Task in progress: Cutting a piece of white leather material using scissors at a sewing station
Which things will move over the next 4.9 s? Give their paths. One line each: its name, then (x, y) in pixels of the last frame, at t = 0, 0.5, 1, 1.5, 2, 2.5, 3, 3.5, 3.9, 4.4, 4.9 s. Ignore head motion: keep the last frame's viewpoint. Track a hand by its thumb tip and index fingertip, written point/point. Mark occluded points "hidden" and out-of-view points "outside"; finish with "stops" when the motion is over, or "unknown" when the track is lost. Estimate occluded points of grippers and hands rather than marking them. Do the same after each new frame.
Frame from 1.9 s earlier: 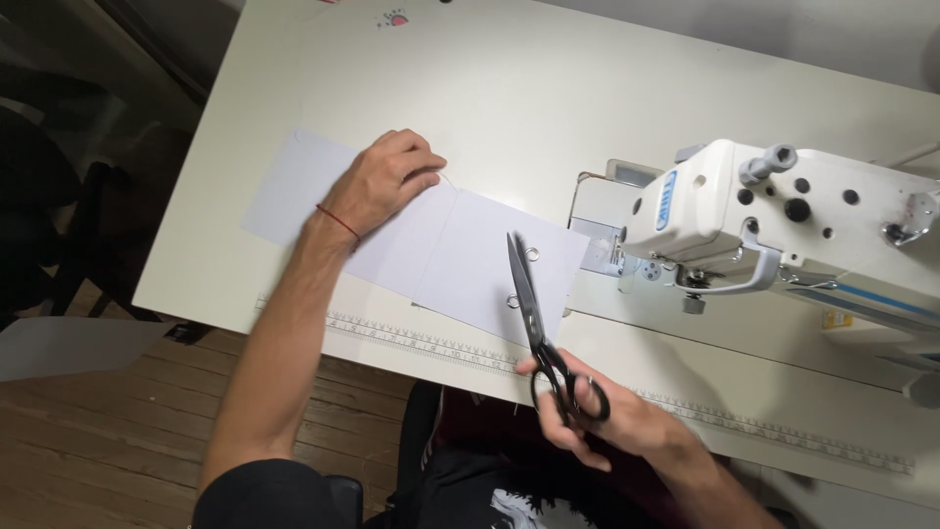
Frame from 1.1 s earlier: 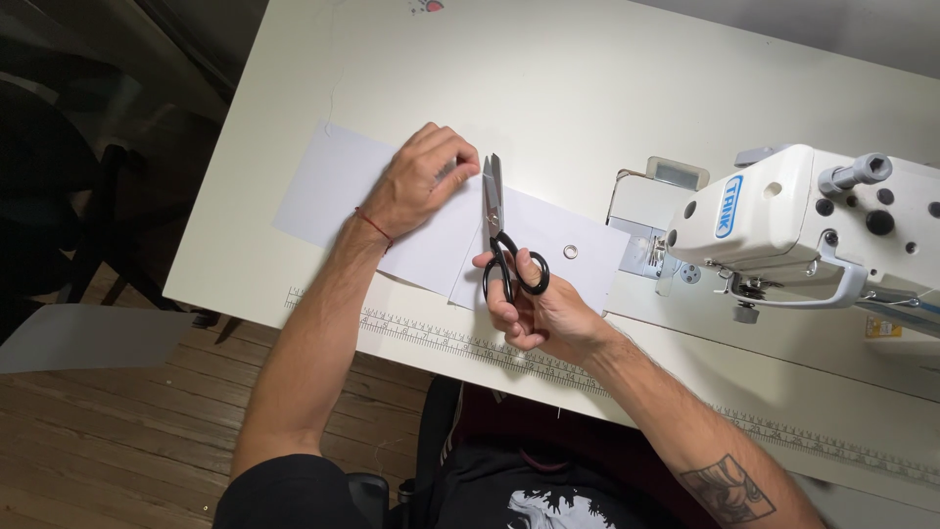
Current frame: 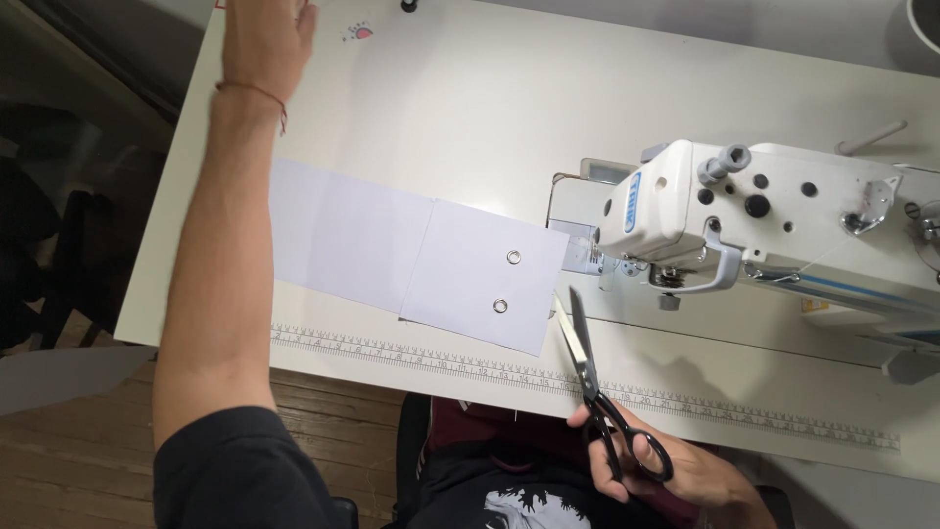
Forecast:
black-handled scissors: (590, 386) (618, 362) (574, 349) (546, 323) (536, 302) (537, 303) (537, 300) (569, 350) (715, 365) (724, 339) (731, 337)
white leather piece with two eyelets: (399, 254) (389, 259) (356, 255) (351, 263) (348, 265) (349, 269) (349, 272) (345, 296) (468, 382) (520, 388) (517, 397)
right hand: (638, 443)/(568, 423) (652, 409)/(602, 410) (612, 384)/(555, 394) (573, 355)/(532, 372) (555, 327)/(530, 348) (555, 327)/(528, 348) (554, 326)/(530, 348) (598, 393)/(576, 396) (714, 432)/(705, 383) (740, 402)/(746, 352) (553, 496)/(560, 432)

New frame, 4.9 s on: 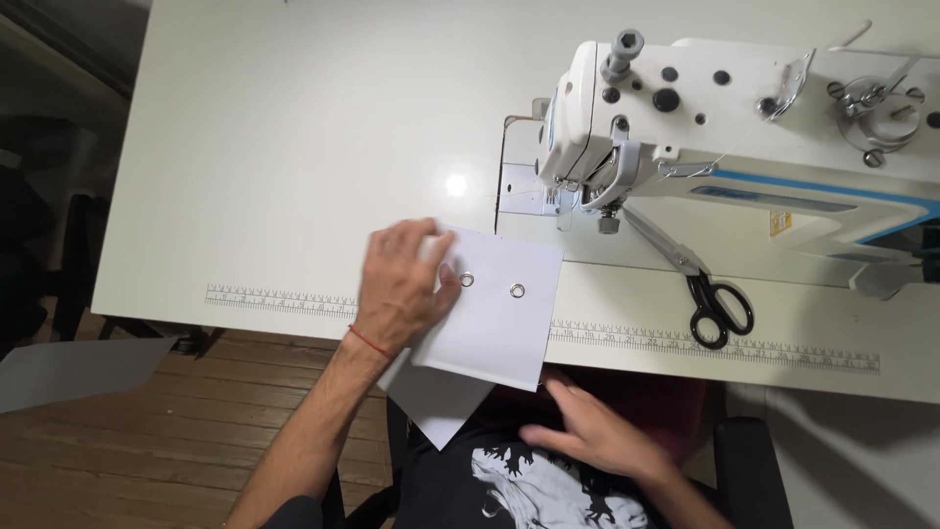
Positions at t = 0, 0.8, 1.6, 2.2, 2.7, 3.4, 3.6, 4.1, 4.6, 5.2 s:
white leather piece with two eyelets: (479, 338) (485, 338) (490, 330) (486, 312) stops
left hand: (453, 260)/(447, 237) (536, 309)/(537, 249) (543, 352)/(550, 238) (537, 331)/(545, 220) stops
right hand: (527, 436)/(537, 378) (524, 391)/(515, 377) (535, 393)/(545, 360) (533, 380)/(538, 350) (552, 354)/(562, 330) (574, 185)/(595, 160) (586, 191)/(608, 183) (573, 207)/(584, 192) (567, 188)/(592, 197) (581, 201)/(610, 216)

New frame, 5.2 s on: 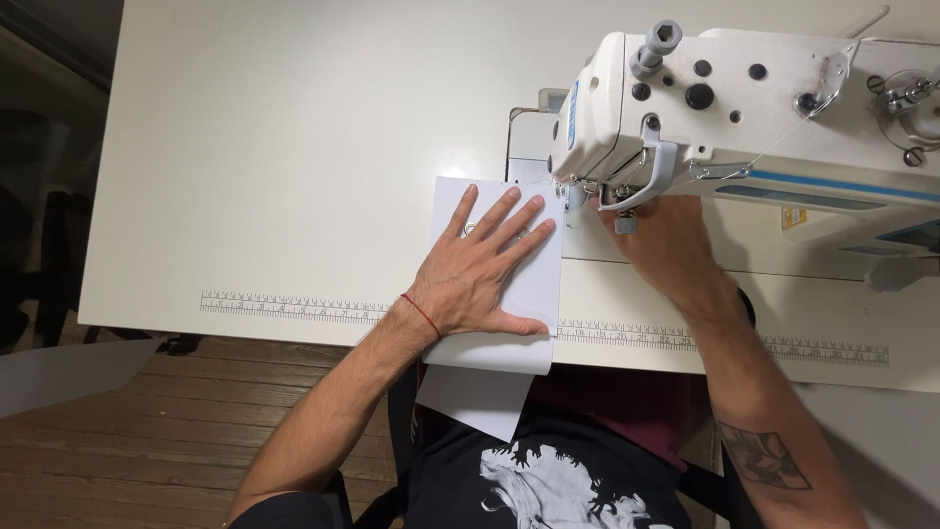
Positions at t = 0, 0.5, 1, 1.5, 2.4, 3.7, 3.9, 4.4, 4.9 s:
left hand: (550, 338)/(553, 226) (548, 344)/(552, 225) (539, 342)/(547, 222) (540, 336)/(546, 215) (538, 335)/(543, 217) (536, 339)/(543, 218) (537, 337)/(543, 220) (539, 332)/(545, 215) (542, 320)/(547, 200)
right hand: (590, 202)/(619, 216) (631, 191)/(632, 183) (769, 239)/(784, 230) (802, 290)/(852, 264) (816, 289)/(830, 268) (533, 382)/(542, 375) (531, 378)/(537, 361) (532, 373)/(537, 357) (532, 362)/(539, 346)

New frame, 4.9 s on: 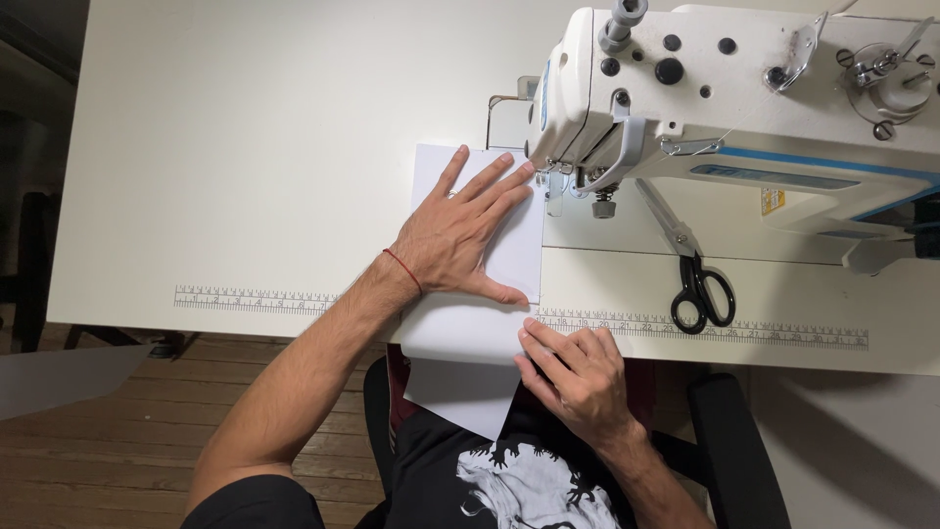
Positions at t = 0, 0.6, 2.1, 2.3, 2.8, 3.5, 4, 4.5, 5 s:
white leather piece with two eyelets: (472, 294) (471, 288) (476, 255) (478, 249) (479, 240) (478, 238) (473, 233) (472, 225) (472, 216)
left hand: (525, 308)/(527, 186) (526, 296)/(531, 169) (531, 260)/(538, 139) (531, 256)/(536, 145) (534, 244)/(546, 133) (530, 236)/(529, 154) (528, 230)/(530, 150) (527, 217)/(537, 133) (527, 206)/(530, 133)
right hand: (515, 350)/(522, 334) (512, 347)/(523, 325) (515, 342)/(523, 323) (513, 340)/(523, 320) (512, 335)/(525, 311) (513, 332)/(526, 305) (579, 328)/(587, 303) (787, 282)/(828, 260) (786, 279)/(853, 250)

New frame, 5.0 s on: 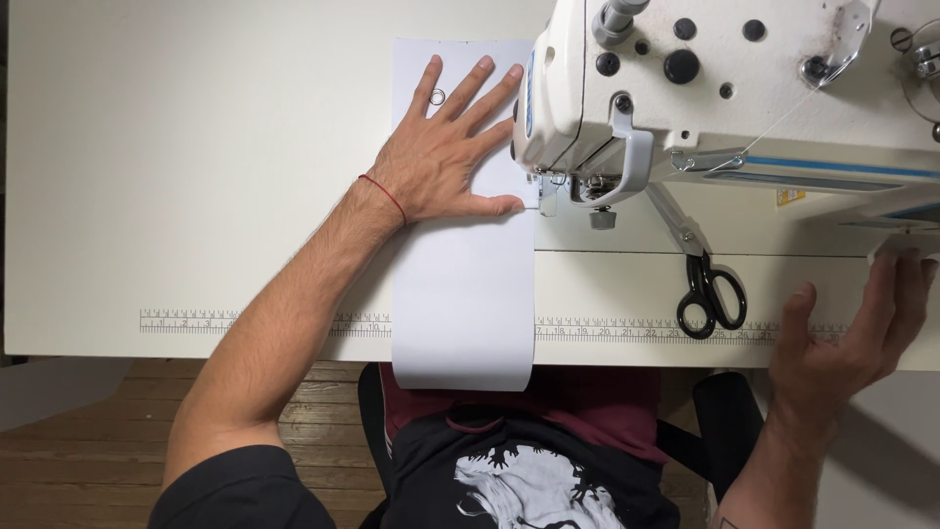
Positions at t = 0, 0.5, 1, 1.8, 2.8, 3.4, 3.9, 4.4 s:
white leather piece with two eyelets: (463, 220) (464, 214) (465, 205) (465, 197) (462, 198) (455, 193) (437, 211) (352, 250)
left hand: (523, 208)/(524, 124) (524, 197)/(537, 97) (523, 184)/(535, 83) (524, 172)/(545, 66) (432, 116)/(393, 55) (432, 92)/(391, 3) (369, 127)/(324, 41) (265, 193)/(190, 111)
right hand: (811, 285)/(889, 255) (810, 288)/(889, 258) (810, 288)/(890, 258) (813, 286)/(840, 259) unknown

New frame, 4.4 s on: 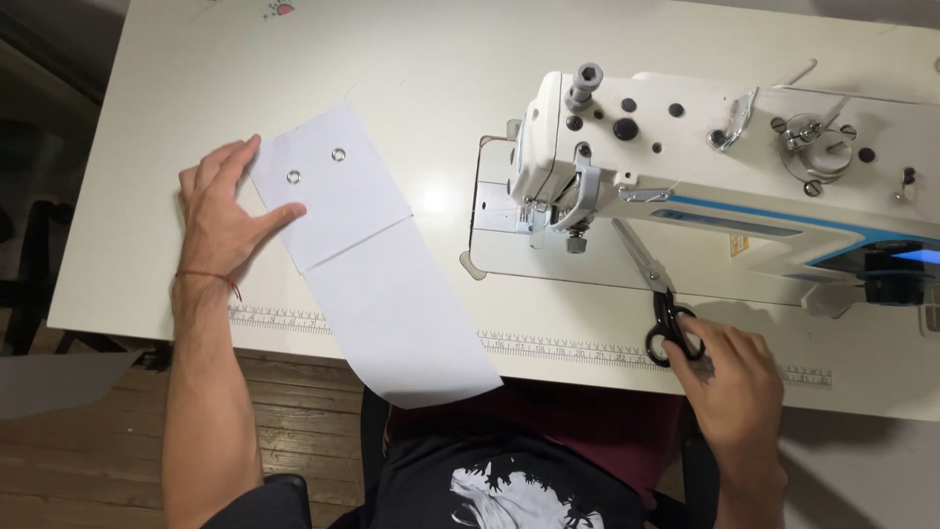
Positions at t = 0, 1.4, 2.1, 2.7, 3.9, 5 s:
black-handled scissors: (658, 282) (498, 311) (470, 285) (390, 260) (347, 194) (331, 183)
left hand: (305, 208)/(256, 139) (364, 146)/(364, 145) (350, 139)/(358, 140) (336, 113)/(336, 115) (328, 119)/(326, 115) (228, 69)/(226, 39)
right hand: (673, 345)/(686, 318) (522, 340)/(497, 354) (480, 324)/(473, 334) (419, 291)/(394, 320) (348, 196)/(339, 239) (315, 229)/(322, 231)

